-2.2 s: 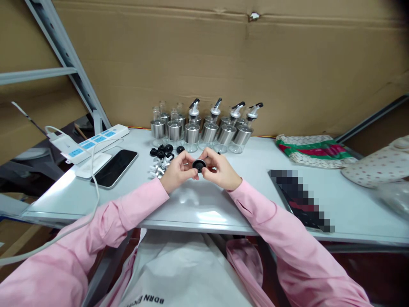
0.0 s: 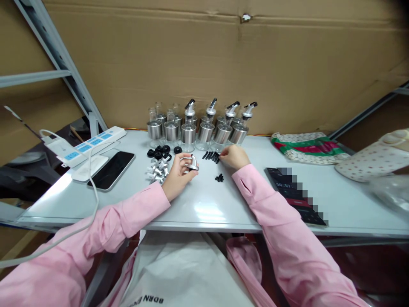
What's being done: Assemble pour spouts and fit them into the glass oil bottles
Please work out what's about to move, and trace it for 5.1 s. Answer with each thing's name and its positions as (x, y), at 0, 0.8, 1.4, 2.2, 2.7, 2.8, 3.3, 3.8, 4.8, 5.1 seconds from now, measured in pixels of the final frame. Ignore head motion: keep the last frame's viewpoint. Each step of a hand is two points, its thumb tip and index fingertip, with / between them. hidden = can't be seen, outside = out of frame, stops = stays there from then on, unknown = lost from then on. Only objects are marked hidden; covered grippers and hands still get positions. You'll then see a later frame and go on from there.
silver pour spout with black stopper: (192, 164) (194, 169) (195, 171) stops
black spout lever: (217, 159) (205, 161) (203, 164) (202, 164) (202, 166) (202, 166) (201, 168) (200, 166) (206, 169) (206, 169)
left hand: (198, 171)/(190, 158) (197, 177)/(192, 157) (197, 181)/(196, 156) (196, 178)/(198, 156) (195, 179)/(200, 159) (196, 181)/(199, 159) (197, 184)/(199, 161) (196, 182)/(195, 157) (198, 179)/(197, 161) (194, 174)/(198, 169)
right hand: (221, 157)/(220, 156) (203, 157)/(203, 156) (200, 160)/(202, 161) (204, 167)/(200, 160) (206, 175)/(202, 162) (206, 175)/(202, 163) (204, 177)/(200, 166) (203, 175)/(193, 161) (196, 182)/(204, 169) (200, 180)/(205, 168)

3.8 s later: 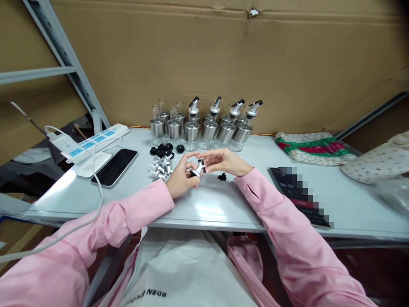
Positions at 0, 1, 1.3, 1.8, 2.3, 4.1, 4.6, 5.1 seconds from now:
silver pour spout with black stopper: (198, 169) (200, 169) (199, 170) (198, 161) (210, 150) hidden hidden (191, 101)
black spout lever: (203, 165) (210, 167) (210, 167) (206, 155) (215, 144) hidden hidden (189, 95)
glass oil bottle with steel sleeve: (174, 130) (174, 130) (174, 130) (174, 130) (174, 130) (174, 130) (171, 128) (175, 118)
left hand: (199, 180)/(199, 155) (201, 177)/(200, 160) (198, 172)/(201, 167) (198, 168)/(196, 161) (201, 167)/(197, 160) unknown
right hand: (206, 173)/(196, 159) (199, 180)/(208, 167) (203, 178)/(208, 166) (210, 157)/(201, 153) (214, 138)/(213, 145) (182, 135)/(180, 113) (172, 122)/(172, 110) (183, 104)/(186, 96)

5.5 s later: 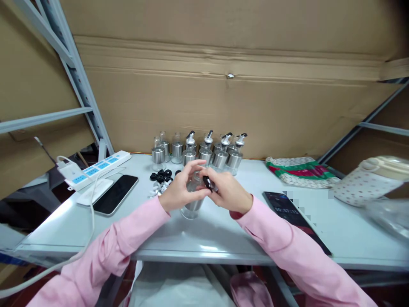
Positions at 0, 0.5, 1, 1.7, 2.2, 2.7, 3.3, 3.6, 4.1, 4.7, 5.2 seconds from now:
silver pour spout with black stopper: (208, 182) (209, 177) (210, 172) (207, 180) (207, 182) (205, 184) (207, 187) (206, 179) (197, 167) (174, 122) (176, 135)
black spout lever: (207, 180) hidden hidden hidden hidden (211, 179) (210, 174) (209, 172) (199, 155) (174, 113) (177, 129)
glass oil bottle with steel sleeve: (193, 196) (197, 199) (201, 201) (201, 203) (201, 204) (201, 206) (202, 206) (201, 204) (197, 193) (175, 147) (176, 154)
left hand: (210, 191)/(206, 163) (212, 203)/(205, 170) (214, 207)/(210, 192) (213, 208)/(210, 199) (213, 209)/(210, 200) (215, 212)/(214, 194) (213, 212)/(208, 203) (214, 209)/(210, 197) (209, 192)/(203, 182) (183, 141)/(176, 133) (182, 152)/(177, 145)
right hand: (201, 186)/(199, 180) (218, 168)/(221, 171) (214, 161)/(209, 159) (207, 173)/(196, 164) (207, 178)/(197, 166) (206, 182)/(194, 169) (206, 186)/(196, 182) (222, 175)/(208, 153) (234, 155)/(224, 150) (232, 156)/(223, 153) (231, 157)/(222, 154)

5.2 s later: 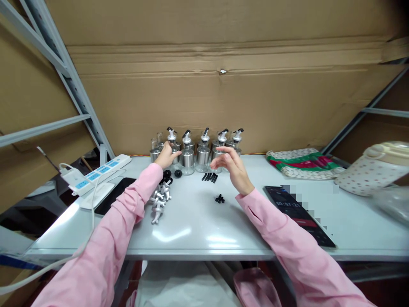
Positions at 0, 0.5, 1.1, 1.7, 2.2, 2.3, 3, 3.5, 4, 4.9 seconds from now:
silver pour spout body: (157, 217) (157, 217) hidden hidden hidden (193, 204) (192, 194) (194, 192) (199, 199) (202, 207)
left hand: (180, 152)/(175, 145) (177, 154)/(174, 143) (173, 215)/(172, 178) (172, 214)/(168, 204) (199, 207)/(196, 207) (199, 203)/(195, 203) (197, 201)/(189, 199) (198, 205)/(192, 195) (203, 216)/(206, 205) (204, 224)/(208, 212)
right hand: (225, 153)/(217, 151) (223, 155)/(216, 152) (215, 160)/(209, 157) (214, 161)/(208, 158) (206, 169)/(202, 171) (201, 177)/(201, 179) (197, 193)/(198, 191) (200, 190)/(200, 187) (211, 187)/(210, 186) (223, 195)/(219, 195)

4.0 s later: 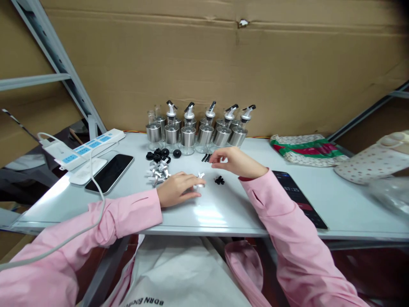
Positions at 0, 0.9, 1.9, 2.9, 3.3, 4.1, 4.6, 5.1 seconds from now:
silver pour spout body: (199, 180) (202, 188) stops
right hand: (212, 168)/(210, 166) (223, 177)/(218, 177) (236, 177)/(238, 177) (226, 177)/(222, 177) (225, 182)/(218, 179) (227, 187)/(223, 180) (223, 186)/(220, 181) (221, 186)/(216, 177)

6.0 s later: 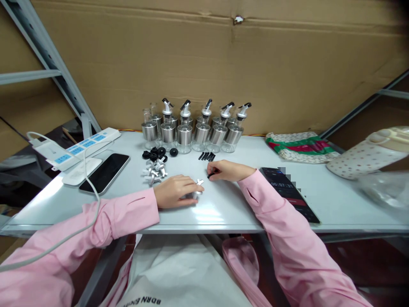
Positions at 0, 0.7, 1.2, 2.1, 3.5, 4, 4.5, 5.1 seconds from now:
silver pour spout body: (199, 187) (199, 187) (199, 179) (196, 172) (203, 157) stops
small black plug: hidden (209, 172) (211, 163) (200, 168) hidden hidden hidden hidden
left hand: (198, 202)/(202, 192) (198, 202)/(202, 192) (197, 196)/(202, 186) (194, 186)/(200, 178) (176, 161)/(177, 154) (167, 158)/(165, 156) (162, 155)/(164, 156) (162, 152)/(163, 154)
right hand: (210, 180)/(209, 176) (208, 178)/(209, 173) (211, 159)/(208, 162) (201, 172)/(201, 167) (211, 161)/(208, 154) (210, 157)/(208, 151) stops

